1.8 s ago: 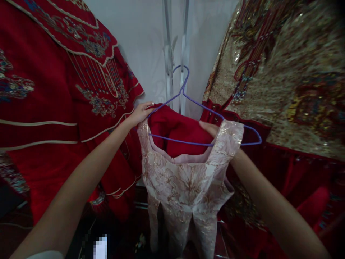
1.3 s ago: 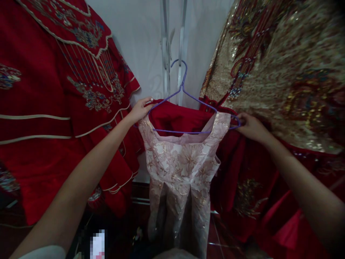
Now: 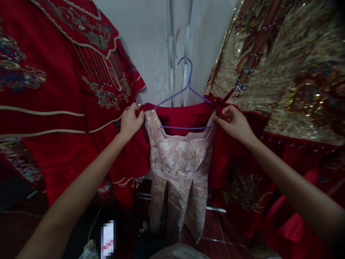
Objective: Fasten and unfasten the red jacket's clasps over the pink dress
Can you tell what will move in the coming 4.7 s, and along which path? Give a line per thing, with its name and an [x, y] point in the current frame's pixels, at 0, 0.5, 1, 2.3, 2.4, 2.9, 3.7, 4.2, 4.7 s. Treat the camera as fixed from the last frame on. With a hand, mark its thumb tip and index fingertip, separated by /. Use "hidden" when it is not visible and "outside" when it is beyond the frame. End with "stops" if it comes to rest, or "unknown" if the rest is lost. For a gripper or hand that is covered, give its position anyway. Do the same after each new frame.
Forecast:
red jacket with pearl clasps: [182, 119] [188, 141] [189, 143] [191, 146] [191, 146] [188, 142] [191, 139] stops
left hand: [143, 112]/[142, 112] [180, 134]/[179, 134] [179, 136]/[177, 135] [184, 138]/[184, 139] [185, 138]/[184, 139] [182, 138]/[186, 138] [163, 147]/[159, 143] [166, 149]/[164, 142] [163, 146]/[163, 141]
right hand: [214, 116]/[223, 115] [182, 132]/[187, 130] [187, 136]/[186, 129] [187, 134]/[185, 125] [188, 133]/[185, 125] [200, 154]/[198, 133] [175, 153]/[182, 148] [168, 146]/[170, 144] [167, 145]/[166, 143]

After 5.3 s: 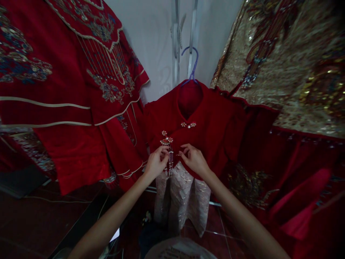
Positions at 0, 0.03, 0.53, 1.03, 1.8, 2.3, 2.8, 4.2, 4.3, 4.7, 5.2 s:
left hand: [168, 154]/[170, 147] [170, 157]/[171, 147] [177, 166]/[175, 148] [178, 166]/[171, 147] [162, 163]/[160, 156] [172, 161]/[160, 148] unknown
right hand: [182, 151]/[181, 147] [182, 153]/[181, 149] [182, 155]/[182, 152] [183, 155]/[183, 153] [184, 155]/[184, 154] [186, 156]/[185, 154] [185, 159]/[184, 158] [175, 159]/[173, 158] [176, 159]/[173, 157] [177, 159]/[173, 156] [186, 153]/[183, 151]

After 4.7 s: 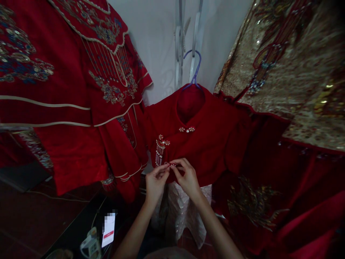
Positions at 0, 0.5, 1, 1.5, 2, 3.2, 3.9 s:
red jacket with pearl clasps: [192, 140] [192, 140] [193, 140] [193, 141] [193, 143] [198, 148] [194, 148]
left hand: [170, 169]/[169, 165] [166, 168]/[162, 162] [172, 169]/[172, 164] [168, 168]/[168, 167] [163, 143]/[164, 141] [192, 133]/[191, 129] [183, 125]/[183, 110]
right hand: [175, 166]/[171, 163] [185, 160]/[182, 158] [179, 167]/[180, 160] [173, 170]/[175, 166] [175, 180]/[175, 175] [189, 191]/[187, 183] [188, 117]/[190, 108]

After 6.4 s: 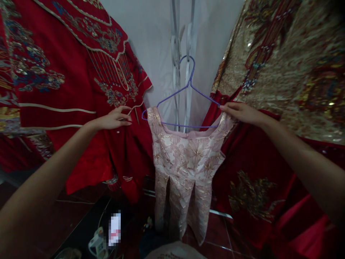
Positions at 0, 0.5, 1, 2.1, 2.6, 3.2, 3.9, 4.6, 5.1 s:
red jacket with pearl clasps: [135, 155] [152, 154] [151, 150] [178, 172] [176, 176] [177, 174] [142, 159] [147, 158] [154, 151]
pink brocade dress: [185, 171] [191, 173] [191, 170] [213, 192] [216, 198] [209, 189] [189, 176] [193, 177] [195, 176]
left hand: [133, 124]/[131, 124] [160, 114]/[162, 115] [153, 109]/[154, 107] [198, 130]/[202, 131] [196, 141]/[199, 142] [200, 136]/[205, 136] [145, 124]/[145, 123] [148, 122]/[148, 120] [160, 110]/[161, 111]
right hand: [220, 108]/[225, 115] [227, 111]/[228, 113] [241, 106]/[242, 109] [255, 122]/[256, 122] [264, 119]/[264, 118] [224, 110]/[220, 109] [231, 100]/[237, 105] [234, 100]/[241, 104] [232, 101]/[239, 106]

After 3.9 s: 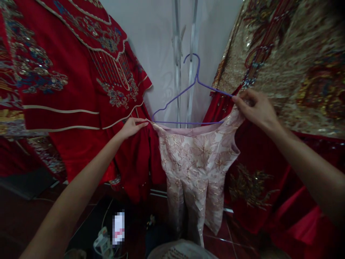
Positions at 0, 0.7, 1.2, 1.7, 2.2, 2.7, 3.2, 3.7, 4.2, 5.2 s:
red jacket with pearl clasps: [147, 158] [152, 157] [160, 150] [146, 145] [170, 116] [176, 118] [191, 115] [194, 106] [190, 112] [196, 139]
pink brocade dress: [195, 173] [198, 174] [200, 173] [195, 170] [194, 172] [196, 177] [200, 171] [190, 198] stops
left hand: [149, 124]/[149, 123] [153, 122]/[152, 120] [164, 110]/[165, 110] [150, 104]/[150, 105] [175, 96]/[175, 98] [173, 97]/[174, 99] [173, 98]/[175, 99] [154, 89]/[154, 86] [161, 106]/[158, 106] [187, 127]/[186, 123]
right hand: [234, 99]/[238, 103] [236, 98]/[243, 103] [234, 99]/[240, 104] [230, 101]/[235, 106] [198, 121]/[196, 126] [191, 126]/[193, 122] [239, 117]/[237, 114] [248, 90]/[245, 88] [225, 116]/[225, 112] [195, 122]/[197, 119]

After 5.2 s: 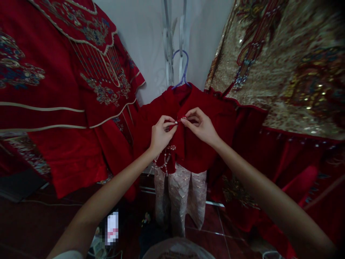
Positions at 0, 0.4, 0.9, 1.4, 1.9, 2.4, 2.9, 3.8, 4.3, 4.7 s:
left hand: [177, 126]/[176, 121] [179, 124]/[178, 121] [178, 123]/[178, 121] [181, 123]/[180, 123] [181, 128]/[182, 126] [183, 128]/[184, 127] [181, 131]/[186, 127] [165, 140]/[159, 137] [163, 139]/[164, 136] [164, 140]/[164, 137]
right hand: [184, 121]/[187, 117] [183, 121]/[187, 119] [183, 122]/[188, 121] [183, 121]/[187, 120] [184, 123]/[188, 119] [184, 123]/[187, 119] [197, 150]/[200, 133] [173, 146]/[169, 142] [167, 138]/[167, 133] [168, 135]/[167, 132]

